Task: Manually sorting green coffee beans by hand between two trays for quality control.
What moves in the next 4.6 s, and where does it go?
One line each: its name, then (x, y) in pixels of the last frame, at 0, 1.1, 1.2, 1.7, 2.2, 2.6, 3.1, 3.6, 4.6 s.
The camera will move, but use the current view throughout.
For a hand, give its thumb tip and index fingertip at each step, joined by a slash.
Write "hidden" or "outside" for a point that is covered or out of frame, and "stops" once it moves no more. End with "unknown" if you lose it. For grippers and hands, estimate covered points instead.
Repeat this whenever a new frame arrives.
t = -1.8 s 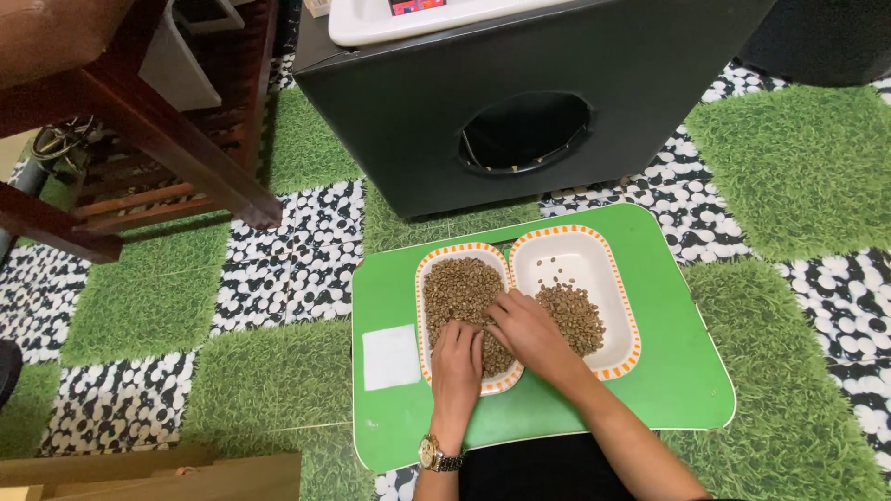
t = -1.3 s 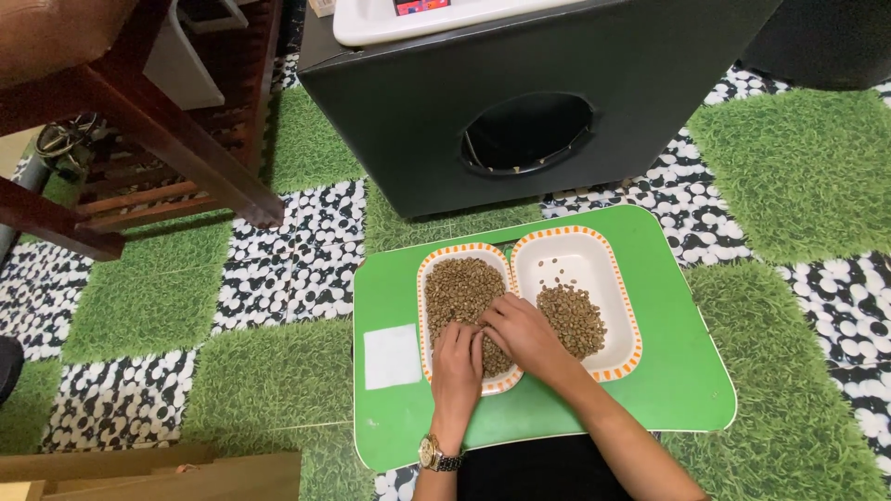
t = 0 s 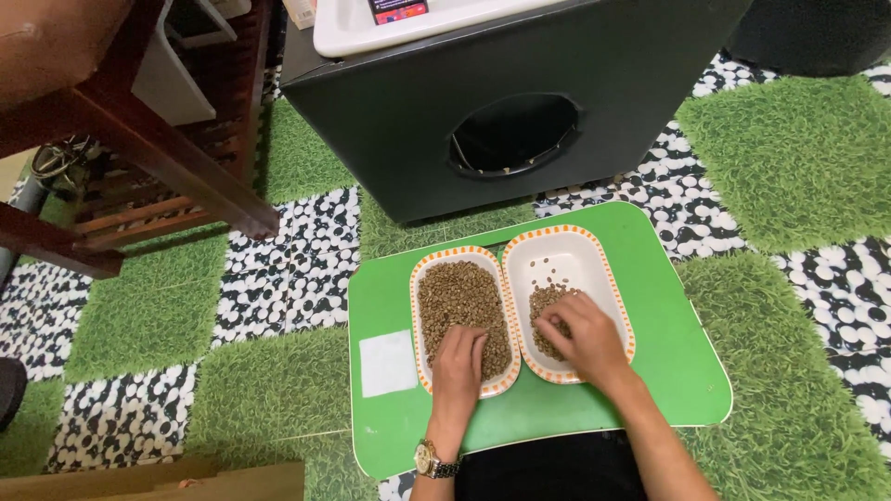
left hand: (485, 339)/(485, 333) (469, 333)/(457, 349) (469, 334)/(457, 336) (467, 334)/(466, 331) (463, 338)/(465, 331) (465, 335)/(464, 331) (520, 332)/(520, 328) (533, 328)/(528, 325) (547, 332)/(545, 325)
right hand: (540, 321)/(544, 321) (558, 315)/(561, 312) (558, 314)/(560, 313) (550, 318)/(554, 318) (542, 322)/(546, 323) (536, 325)/(542, 324) (520, 338)/(525, 328) (536, 332)/(537, 323) (562, 305)/(566, 311)

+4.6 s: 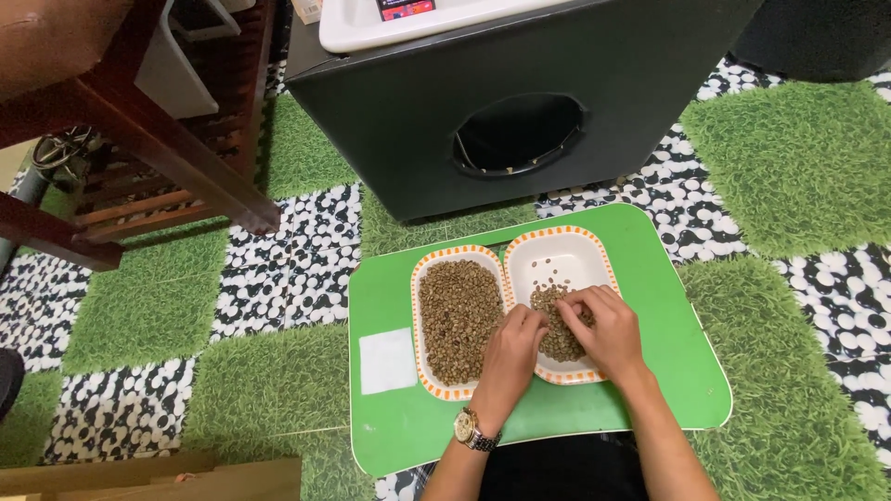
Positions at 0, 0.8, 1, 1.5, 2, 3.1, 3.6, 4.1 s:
left hand: (547, 329)/(545, 323) (477, 335)/(467, 327) (471, 334)/(467, 328) (465, 332)/(466, 323) (466, 334)/(467, 326) (490, 335)/(489, 329) (552, 340)/(541, 343) (580, 423)/(579, 419)
right hand: (562, 304)/(566, 309) (498, 339)/(497, 324) (485, 338)/(481, 320) (477, 335)/(477, 326) (473, 336)/(476, 330) (527, 321)/(529, 317) (564, 311)/(565, 302) (568, 316)/(570, 309)

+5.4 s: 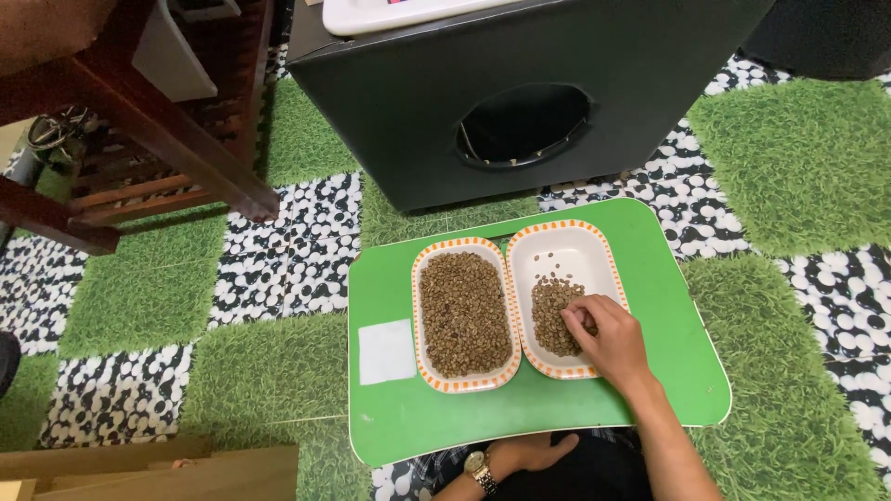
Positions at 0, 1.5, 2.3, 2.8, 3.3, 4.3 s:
left hand: (572, 438)/(562, 427) (572, 437)/(572, 416) outside/(581, 491) (480, 344)/(467, 333) (484, 309)/(466, 296) (472, 326)/(472, 321)
right hand: (568, 315)/(568, 308) (469, 333)/(470, 325) (470, 329)/(466, 324) (541, 317)/(535, 308) (565, 313)/(565, 310) (544, 316)/(541, 314)

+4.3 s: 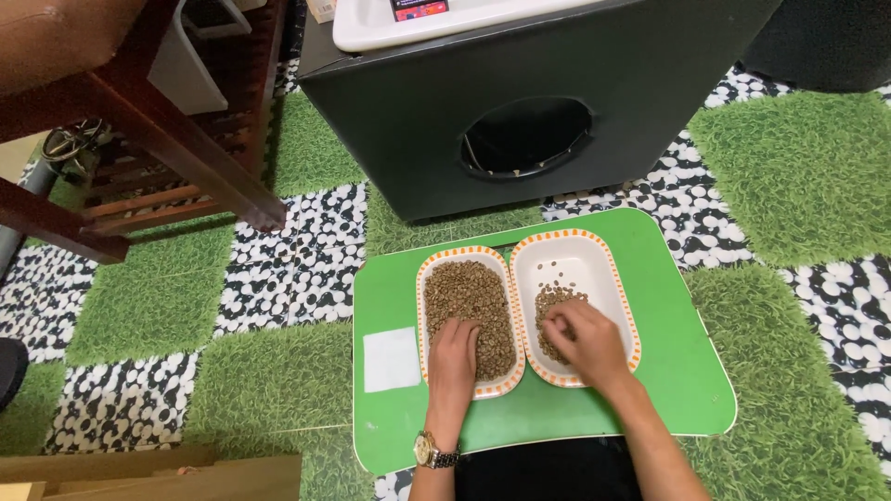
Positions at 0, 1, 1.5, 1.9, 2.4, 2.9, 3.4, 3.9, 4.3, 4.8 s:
left hand: (477, 330)/(477, 325) (476, 337)/(474, 329) (477, 337)/(476, 329) (477, 335)/(476, 329) (476, 335)/(476, 331) (473, 333)/(475, 327) (477, 335)/(476, 327) (481, 337)/(478, 333) (487, 333)/(484, 336) (491, 337)/(489, 339)
right hand: (548, 321)/(545, 319) (484, 333)/(484, 324) (481, 334)/(479, 322) (481, 333)/(479, 322) (482, 333)/(481, 323) (480, 335)/(483, 329) (508, 331)/(516, 329) (587, 314)/(604, 281) (594, 320)/(603, 284) (595, 321)/(601, 287)

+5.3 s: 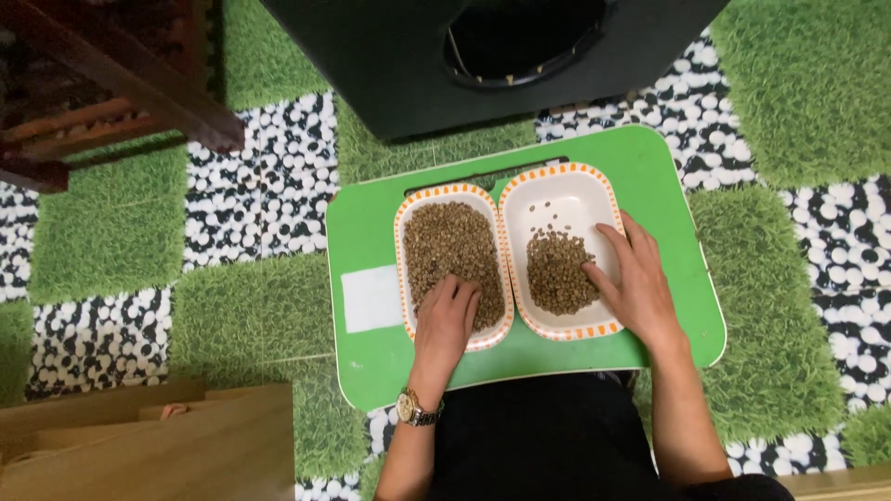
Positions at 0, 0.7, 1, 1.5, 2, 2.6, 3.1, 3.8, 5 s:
left hand: (480, 290)/(479, 292) (477, 307)/(473, 301) (479, 308)/(472, 298) (475, 300)/(469, 286) (473, 298)/(472, 294) (475, 303)/(470, 298) (475, 306)/(468, 299) (476, 297)/(464, 276) (470, 296)/(470, 285)
right hand: (588, 269)/(599, 231) (478, 300)/(486, 292) (480, 301)/(487, 296) (548, 281)/(554, 276) (519, 293)/(523, 290) (498, 296)/(501, 288) (474, 303)/(479, 294) (522, 284)/(522, 280) (520, 292)/(523, 285)

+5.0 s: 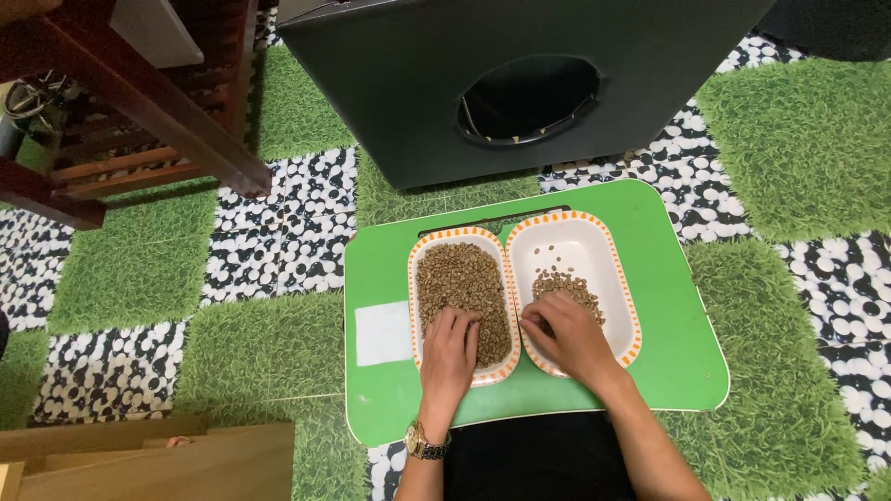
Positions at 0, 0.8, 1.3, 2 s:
right hand: (524, 325)/(526, 319) (482, 325)/(481, 311) (476, 328)/(477, 319) (514, 320)/(519, 310)

